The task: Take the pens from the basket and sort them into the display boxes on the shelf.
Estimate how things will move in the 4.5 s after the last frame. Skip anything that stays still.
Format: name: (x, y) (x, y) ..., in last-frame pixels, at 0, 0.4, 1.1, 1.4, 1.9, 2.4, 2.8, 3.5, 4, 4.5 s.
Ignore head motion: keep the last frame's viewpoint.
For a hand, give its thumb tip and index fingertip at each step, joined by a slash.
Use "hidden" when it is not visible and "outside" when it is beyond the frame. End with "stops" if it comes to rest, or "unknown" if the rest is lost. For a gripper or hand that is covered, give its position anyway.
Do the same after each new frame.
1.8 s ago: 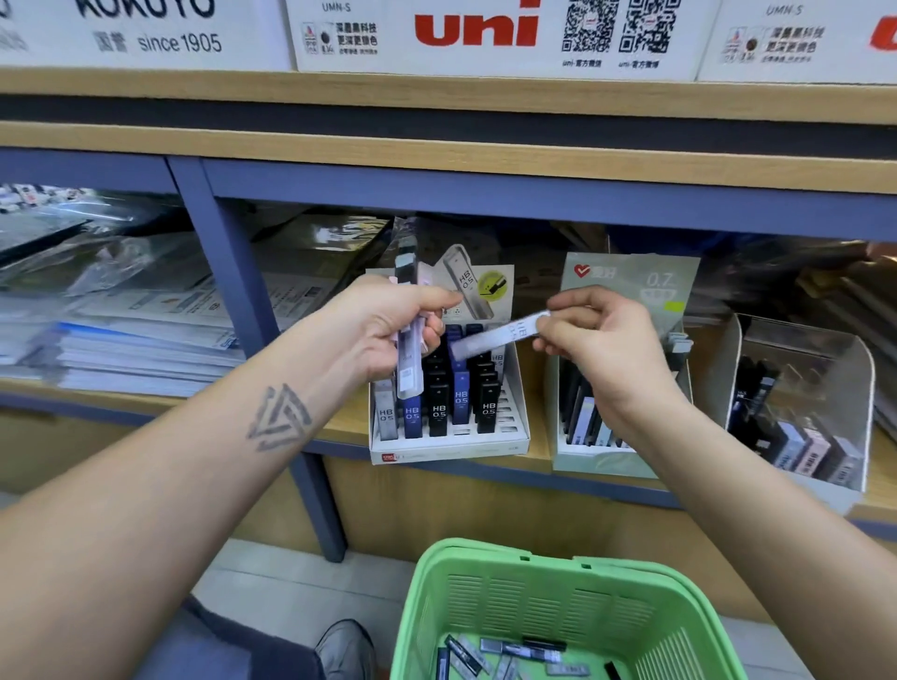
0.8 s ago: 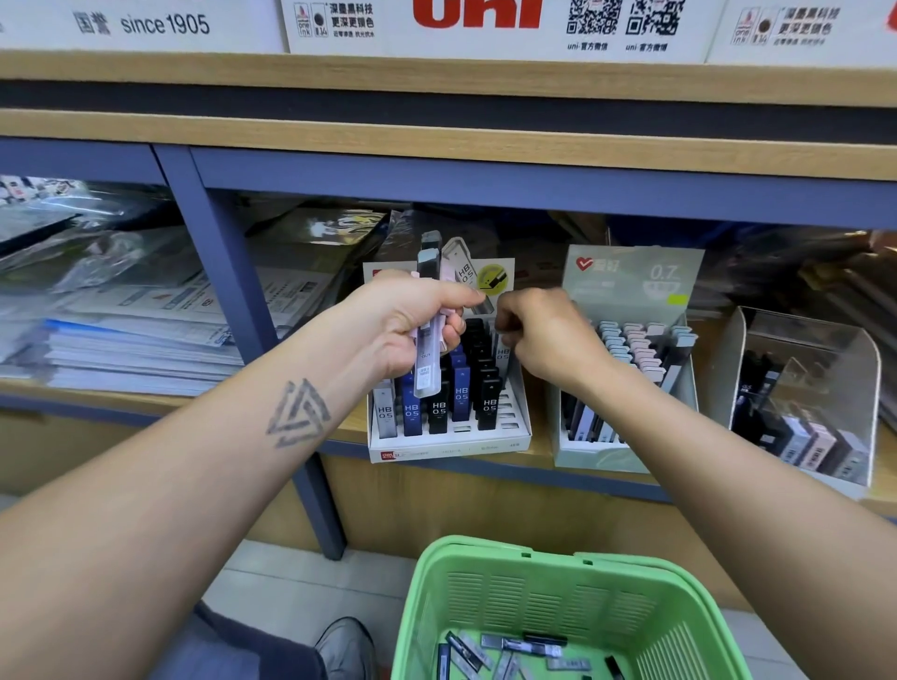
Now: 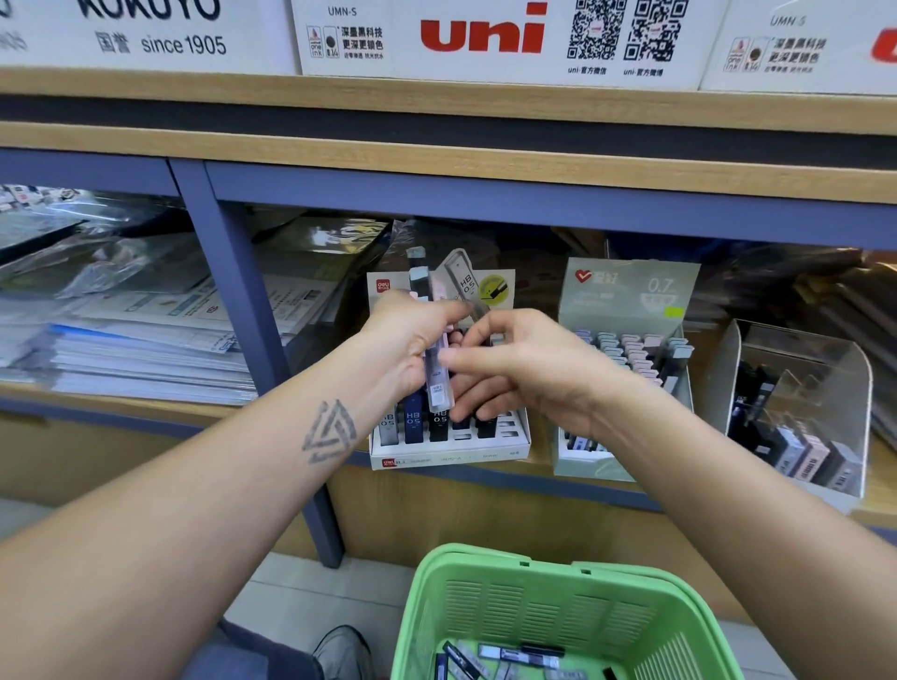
first bunch of pencil lead cases: (428, 320) (403, 293) (436, 303) (442, 307) (440, 311) (446, 320) (489, 352) (573, 386) (602, 348) (634, 342)
translucent grey HB lead case: (437, 367) (458, 381) (526, 366) (533, 370) (508, 374) (506, 378) hidden hidden hidden hidden
long lead case with pale blue cap: hidden hidden hidden hidden hidden hidden (514, 310) (659, 328) (692, 381) (715, 393)
pink lead case: hidden hidden hidden hidden hidden hidden hidden hidden (627, 320) (662, 308)
left hand: (470, 312)/(462, 314) (441, 301)/(429, 299) (472, 307)/(461, 306) (479, 311)/(469, 306) (480, 313)/(468, 307) (490, 325)/(477, 323) (545, 371)/(530, 356) (624, 397)/(621, 391) (657, 344)/(635, 342) (688, 332)/(673, 334)
right hand: (443, 367)/(463, 356) (498, 399)/(478, 394) (547, 330)/(542, 332) (520, 337)/(524, 332) (518, 355)/(509, 356) (522, 350)/(511, 348) (546, 293)/(535, 290) (703, 295)/(697, 291) (723, 335)/(715, 319) (734, 343)/(710, 316)

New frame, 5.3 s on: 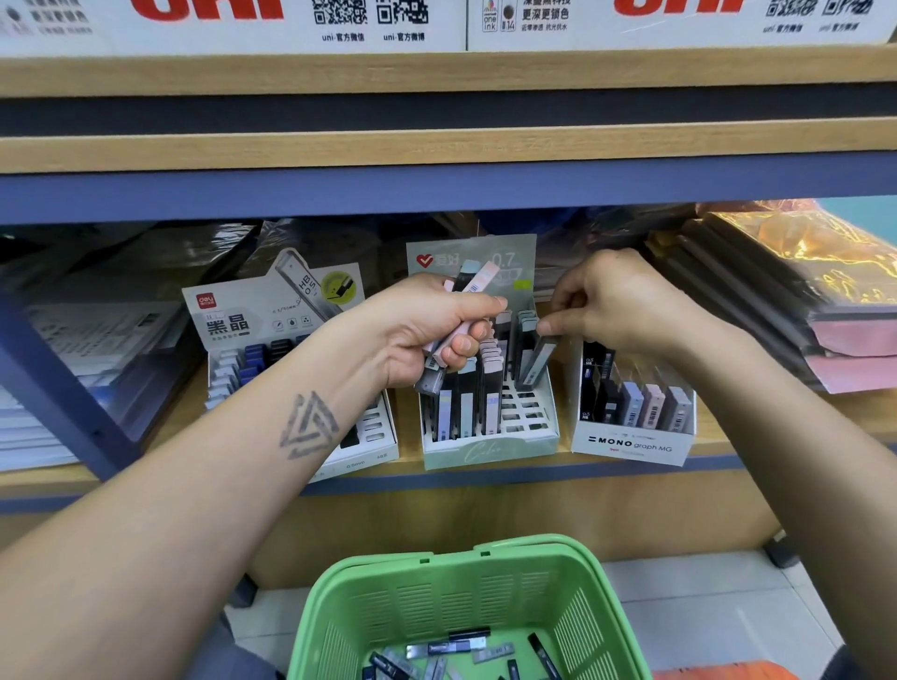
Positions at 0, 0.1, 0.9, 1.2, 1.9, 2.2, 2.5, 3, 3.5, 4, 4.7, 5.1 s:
first bunch of pencil lead cases: (457, 325) (457, 326) (450, 327) (451, 332) (423, 336) (440, 330) (488, 342) (560, 374) (579, 369) (583, 387) (578, 388) (585, 400)
pink lead case: (476, 285) (477, 285) (473, 285) (475, 293) (492, 309) (520, 320) (575, 318) (648, 345) (651, 387) (671, 405) (656, 407) hidden
long lead case with pale blue cap: hidden hidden hidden hidden (423, 336) (440, 330) (488, 342) (560, 374) (579, 369) (583, 387) (578, 388) (585, 400)
left hand: (505, 307)/(493, 309) (505, 310)/(491, 312) (500, 310)/(485, 310) (502, 321)/(483, 322) (478, 312)/(475, 325) (490, 337)/(489, 327) (545, 333)/(546, 346) (613, 359)/(613, 369) (639, 352)/(635, 369) (625, 371)/(628, 373) (626, 375)/(629, 379) (624, 388)/(637, 396)
right hand: (533, 329)/(559, 326) (534, 333)/(557, 326) (535, 316)/(530, 311) (554, 325)/(529, 323) (521, 307)/(522, 298) (546, 350)/(543, 315) (608, 327)/(601, 305) (683, 350)/(672, 317) (649, 383)/(635, 349) (683, 386)/(677, 377) (669, 404)/(666, 409) (651, 373)/(642, 370)

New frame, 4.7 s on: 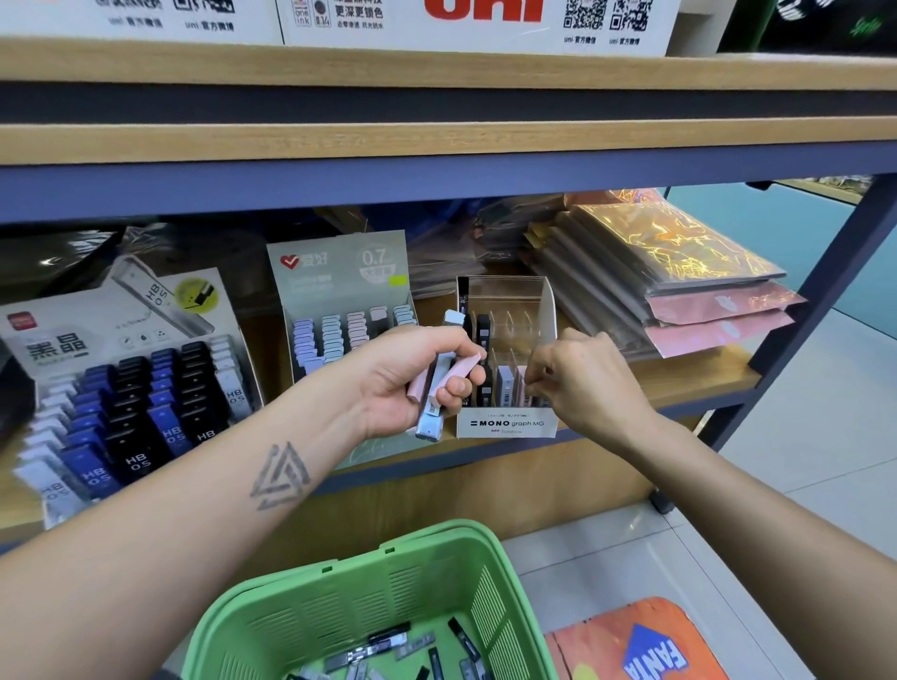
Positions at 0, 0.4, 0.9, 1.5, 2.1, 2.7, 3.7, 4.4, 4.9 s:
pink lead case: (457, 373) (467, 385) (486, 369) (509, 324) (521, 337) hidden hidden hidden hidden
long lead case with pale blue cap: (440, 376) (448, 386) (445, 392) (439, 374) (440, 368) (448, 378) (410, 345) (410, 356) (413, 363)
pink lead case: (419, 384) (423, 393) (417, 401) (419, 390) (415, 381) (421, 386) (333, 339) (354, 320) (402, 324)
left hand: (482, 359)/(485, 362) (482, 371)/(494, 377) (479, 378)/(493, 378) (476, 365)/(479, 365) (464, 353)/(472, 353) (469, 364)/(488, 360) (350, 320)/(362, 328) (352, 333)/(362, 328) (393, 335)/(415, 331)
right hand: (534, 381)/(531, 387) (511, 354)/(504, 352) (509, 356)/(501, 341) (530, 310)/(533, 298) (533, 317)/(522, 313) (476, 304)/(469, 303) (414, 311)/(408, 298) (415, 329)/(405, 324) (431, 301)/(418, 274)

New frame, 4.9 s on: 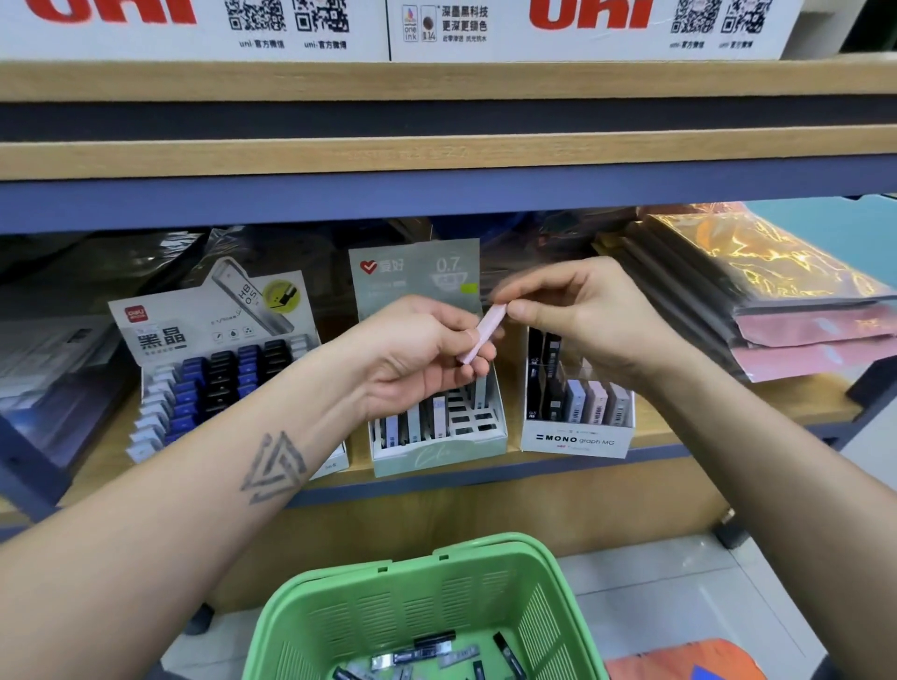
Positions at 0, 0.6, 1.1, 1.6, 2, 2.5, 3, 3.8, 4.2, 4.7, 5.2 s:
pink lead case: (482, 334) (613, 337) (594, 352) stops
left hand: (474, 344)/(495, 342) (530, 421)/(544, 391) (529, 416)/(541, 389) (528, 415)/(544, 409) (413, 600)/(430, 581) outside outside outside outside outside outside
right hand: (514, 312)/(501, 285) (631, 318)/(617, 303) (612, 339)/(602, 328) (584, 378)/(567, 376) (484, 606)/(468, 608) outside/(493, 644) outside/(457, 665) outside/(418, 638) outside/(457, 644) outside/(471, 675) outside

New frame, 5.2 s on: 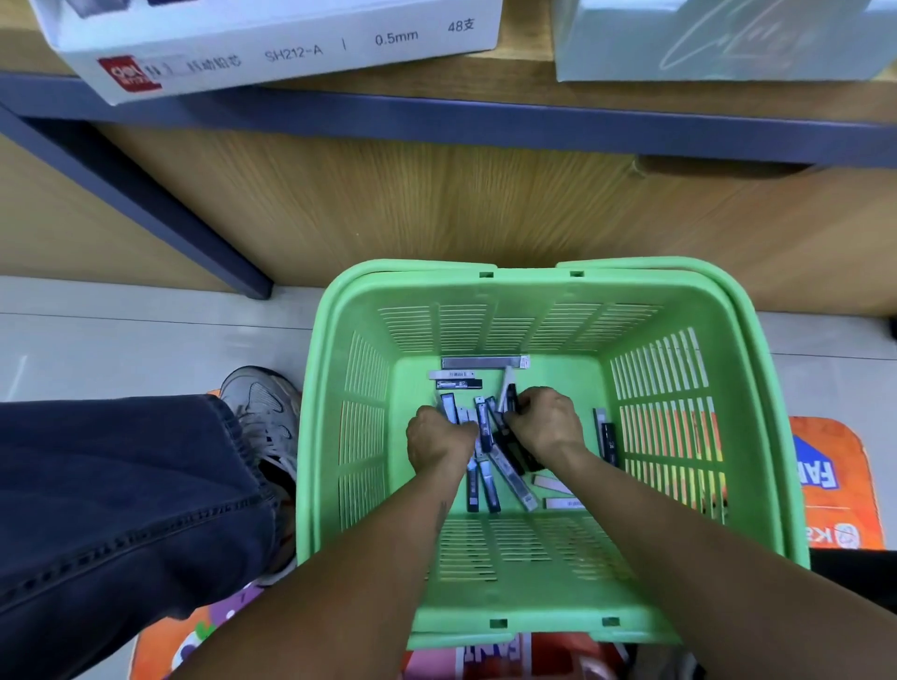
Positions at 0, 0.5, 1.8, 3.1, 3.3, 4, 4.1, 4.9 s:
second bunch of pencil lead cases: (457, 418) (479, 412) (592, 329) hidden hidden hidden hidden hidden
small grey lead case: hidden hidden (674, 351) hidden hidden outside outside hidden
left hand: (470, 427)/(450, 431) (490, 417)/(480, 428) (669, 341)/(684, 345) unknown
right hand: (515, 414)/(520, 419) (510, 430)/(491, 431) (703, 322)/(681, 306) unknown

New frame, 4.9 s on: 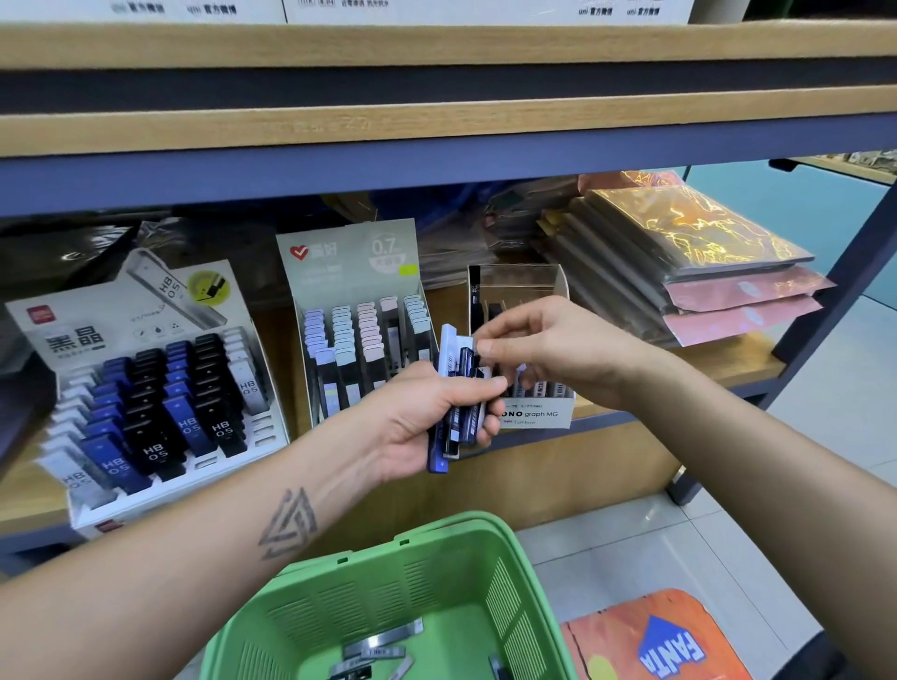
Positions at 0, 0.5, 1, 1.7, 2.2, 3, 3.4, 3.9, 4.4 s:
second bunch of pencil lead cases: (454, 397) (428, 395) (433, 387) (451, 391) (452, 394) (441, 407) (423, 402) (423, 392) (437, 395)
small grey lead case: (474, 367) (484, 361) (490, 357) (562, 314) (555, 328) hidden hidden hidden hidden
small black lead case: hidden hidden hidden hidden hidden (482, 399) (474, 358) (483, 360) (511, 337)
left hand: (508, 396)/(504, 394) (475, 395)/(483, 397) (483, 397)/(471, 380) (499, 398)/(487, 386) (500, 404)/(491, 393) (496, 394)/(498, 398) (469, 396)/(476, 387) (469, 396)/(460, 379) (482, 389)/(476, 385)
right hand: (484, 353)/(479, 351) (502, 349)/(491, 339) (515, 352)/(503, 334) (576, 293)/(567, 284) (570, 309)/(563, 300) (480, 360)/(493, 372) (485, 357)/(470, 343) (497, 356)/(486, 331) (531, 319)/(531, 303)

